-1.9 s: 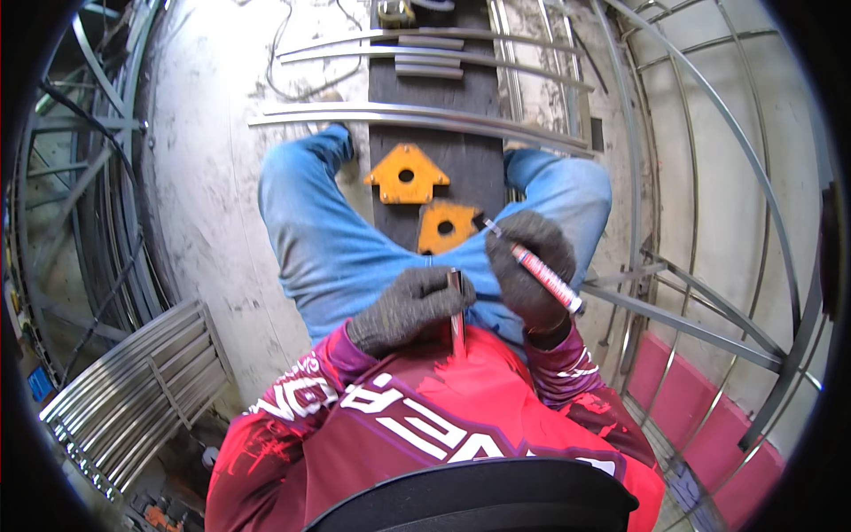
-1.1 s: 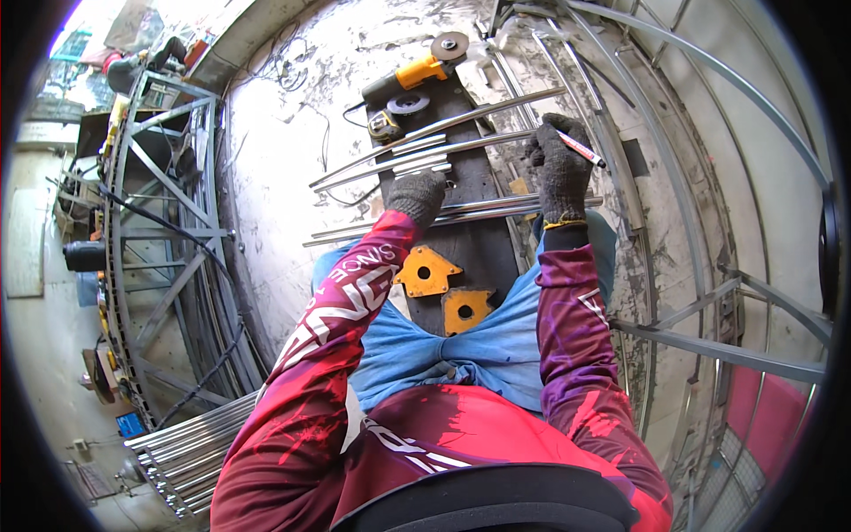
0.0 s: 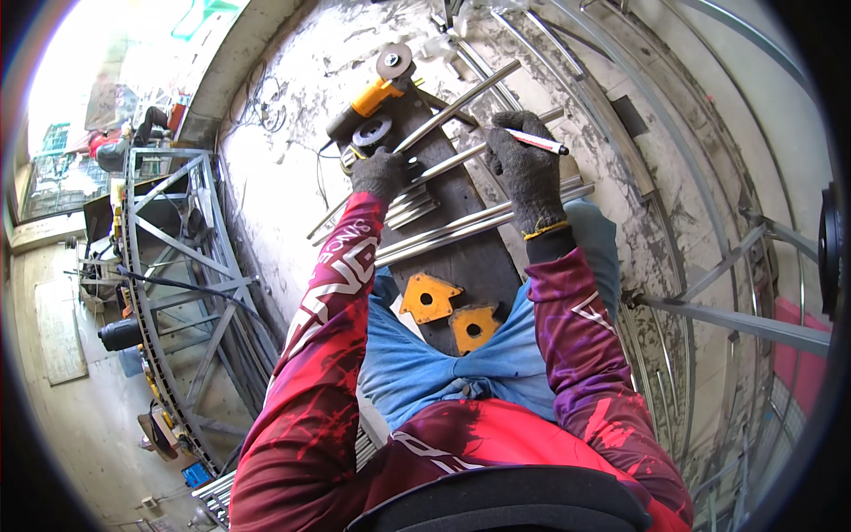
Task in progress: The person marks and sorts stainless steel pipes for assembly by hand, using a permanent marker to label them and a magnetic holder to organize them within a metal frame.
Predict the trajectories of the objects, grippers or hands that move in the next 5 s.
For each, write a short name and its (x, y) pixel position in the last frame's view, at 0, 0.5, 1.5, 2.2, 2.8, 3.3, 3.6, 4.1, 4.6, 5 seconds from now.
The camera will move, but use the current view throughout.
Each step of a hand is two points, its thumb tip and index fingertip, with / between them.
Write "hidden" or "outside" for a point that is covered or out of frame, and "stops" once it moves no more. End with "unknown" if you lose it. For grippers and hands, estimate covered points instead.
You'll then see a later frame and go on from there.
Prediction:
white and red permanent marker: (535, 141) (475, 200) (498, 354) (476, 356) (464, 360) (466, 368) stops
short stainless steel pipe: (406, 166) (364, 213) (454, 347) (466, 342) (466, 339) (458, 335) (455, 336) (458, 332) stops
left hand: (406, 170)/(401, 165) (368, 211)/(367, 201) (454, 340)/(466, 334) (470, 339)/(480, 326) (468, 333)/(481, 318) (471, 343)/(478, 327) (469, 344)/(475, 326) (478, 352)/(478, 329) stops
right hand: (491, 130)/(495, 124) (445, 201)/(440, 194) (465, 340)/(463, 326) (455, 343)/(453, 334) (448, 347)/(443, 337) (446, 350)/(443, 342) stops

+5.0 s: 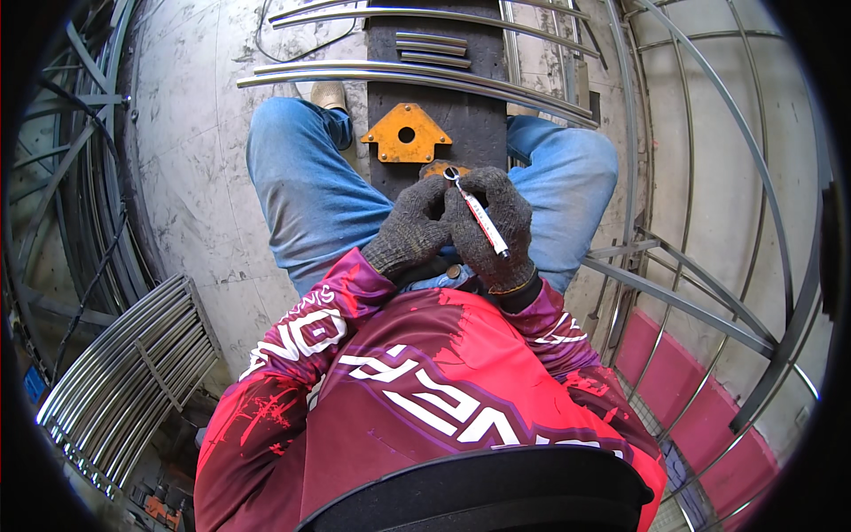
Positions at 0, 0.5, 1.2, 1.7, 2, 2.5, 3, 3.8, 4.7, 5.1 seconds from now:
white and red permanent marker: (484, 223) (527, 202) (521, 236) (515, 233) (515, 236) (513, 238) (520, 240) (515, 251) (514, 252) (543, 229)
short stainless steel pipe: (451, 182) (454, 200) (461, 207) stops
left hand: (465, 215)/(467, 192) (463, 221)/(460, 206) (464, 229)/(468, 208) (465, 230)/(469, 211) (466, 230)/(469, 211) (470, 230)/(469, 211) (468, 229)/(468, 212) (473, 238)/(468, 213) (473, 238)/(466, 215) (461, 233)/(466, 217)
right hand: (451, 195)/(465, 184) (489, 184)/(497, 163) (479, 216)/(487, 202) (474, 219)/(481, 201) (475, 221)/(481, 204) (475, 222)/(481, 202) (478, 221)/(487, 204) (474, 221)/(488, 210) (474, 220)/(486, 211) (495, 204)/(506, 197)

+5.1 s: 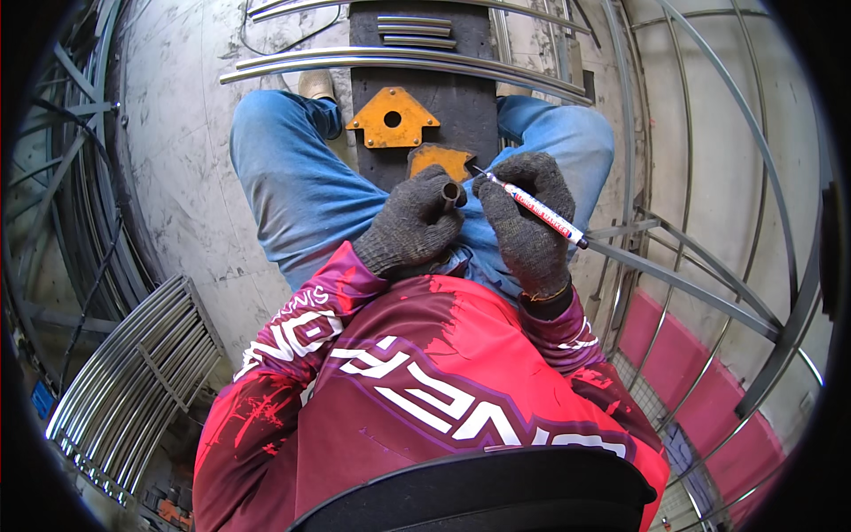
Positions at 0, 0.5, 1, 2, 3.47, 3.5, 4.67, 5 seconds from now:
white and red permanent marker: (539, 210) (522, 220) (496, 228) (493, 228) (522, 171) (522, 171) (514, 165) (512, 164)
short stainless steel pipe: (451, 197) (444, 190) (447, 189) (447, 189) (441, 185) (441, 185) (435, 182) (434, 183)
left hand: (454, 217)/(458, 201) (453, 209)/(456, 192) (465, 218)/(457, 195) (466, 213)/(454, 194) (453, 209)/(454, 191) (453, 209)/(454, 192) (442, 186)/(442, 168) (438, 187)/(438, 168)
right hand: (486, 185)/(498, 178) (473, 197)/(487, 185) (457, 204)/(470, 190) (457, 202)/(466, 190) (485, 158)/(495, 151) (485, 157)/(494, 150) (475, 157)/(482, 150) (474, 158)/(481, 150)

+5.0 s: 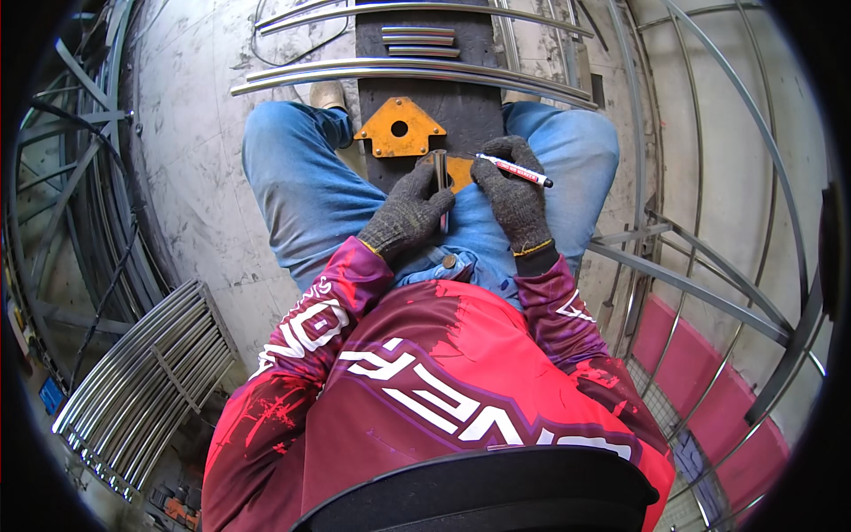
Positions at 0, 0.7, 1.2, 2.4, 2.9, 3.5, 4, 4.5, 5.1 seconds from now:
white and red permanent marker: (516, 170) (515, 169) (514, 169) (509, 167) (538, 162) (538, 166) (534, 165) (539, 162) (527, 213)
short stainless steel pipe: (441, 190) (445, 180) (448, 180) (443, 191) (456, 187) (461, 203) (459, 202) (456, 199) (436, 207)
left hand: (445, 194)/(445, 175) (450, 199)/(444, 180) (455, 204)/(447, 183) (447, 194)/(441, 181) (461, 213)/(453, 191) (462, 226)/(453, 208) (463, 224)/(451, 208) (458, 222)/(453, 203) (441, 212)/(455, 192)
right hand: (478, 165)/(485, 157) (480, 164)/(487, 156) (480, 165)/(486, 155) (477, 167)/(483, 152) (485, 159)/(494, 153) (482, 182)/(488, 173) (481, 179)/(485, 169) (484, 170)/(489, 163) (466, 193)/(477, 178)

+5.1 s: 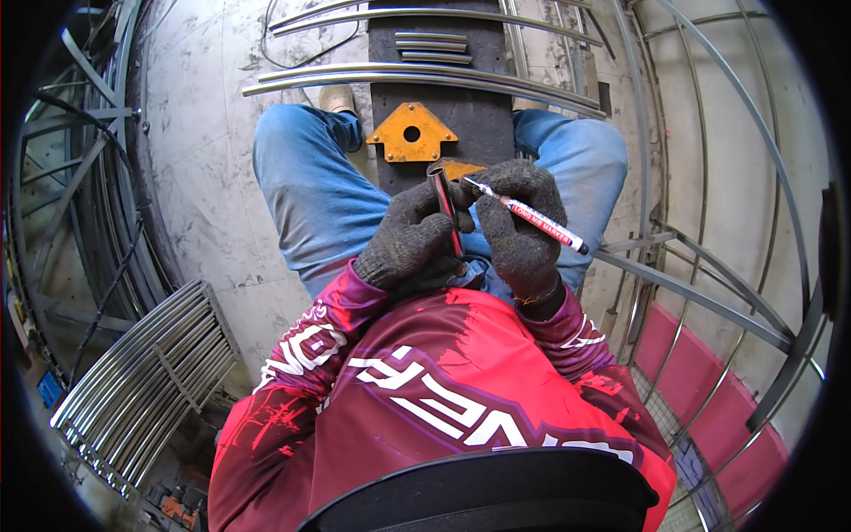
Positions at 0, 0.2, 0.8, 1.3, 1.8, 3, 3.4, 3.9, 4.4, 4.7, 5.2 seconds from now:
white and red permanent marker: (539, 221) (527, 235) (524, 276) (524, 276) (522, 274) (555, 212) (527, 173) (513, 169) (511, 170) (504, 171) (498, 172)
short stainless steel pipe: (448, 213) (450, 225) (451, 226) (451, 225) (451, 223) (449, 206) (444, 192) (447, 184) (462, 184) (470, 185) (474, 192)
left hand: (453, 218)/(467, 199) (455, 224)/(471, 210) (462, 232)/(492, 205) (460, 234)/(490, 210) (463, 236)/(490, 209) (458, 227)/(468, 215) (451, 198)/(460, 200) (443, 195)/(456, 188) (457, 200)/(457, 176) (460, 203)/(457, 183) (459, 200)/(473, 177)
right hand: (480, 199)/(491, 185) (472, 209)/(486, 192) (466, 250)/(488, 232) (470, 245)/(483, 229) (467, 243)/(481, 228) (504, 183)/(518, 176) (487, 162)/(495, 155) (479, 161)/(487, 154) (476, 163)/(484, 154) (468, 166)/(476, 157) (463, 167)/(471, 161)

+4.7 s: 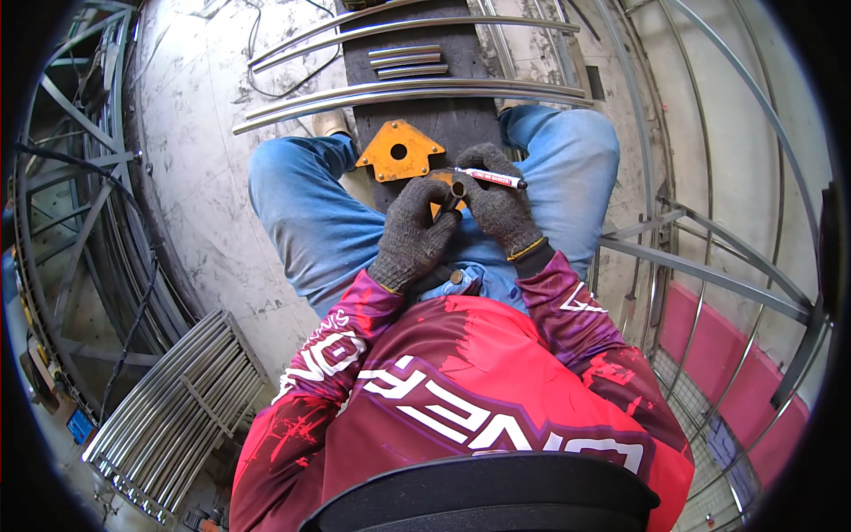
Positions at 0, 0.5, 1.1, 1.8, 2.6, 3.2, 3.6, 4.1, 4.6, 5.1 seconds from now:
white and red permanent marker: (492, 177) (487, 179) (488, 174) (523, 91) (514, 82) (509, 77) (519, 95) (492, 97) stops
short stainless steel pipe: (452, 201) (456, 208) (427, 188) (406, 44) (401, 29) stops
left hand: (453, 214)/(447, 196) (450, 212)/(460, 189) (443, 195)/(441, 176) (393, 59)/(397, 52) (418, 107)/(418, 80) (461, 106)/(459, 100) (468, 114)/(464, 105) (458, 126)/(452, 88) (411, 92)/(410, 74) (437, 104)/(437, 97)
right hand: (455, 177)/(463, 167) (451, 179)/(458, 171) (454, 177)/(459, 167) (490, 80)/(490, 75) (479, 83)/(471, 75) (491, 87)/(479, 96) (507, 89)/(493, 85) (507, 83)/(493, 83) (517, 80)/(504, 80) (516, 81)/(505, 83)

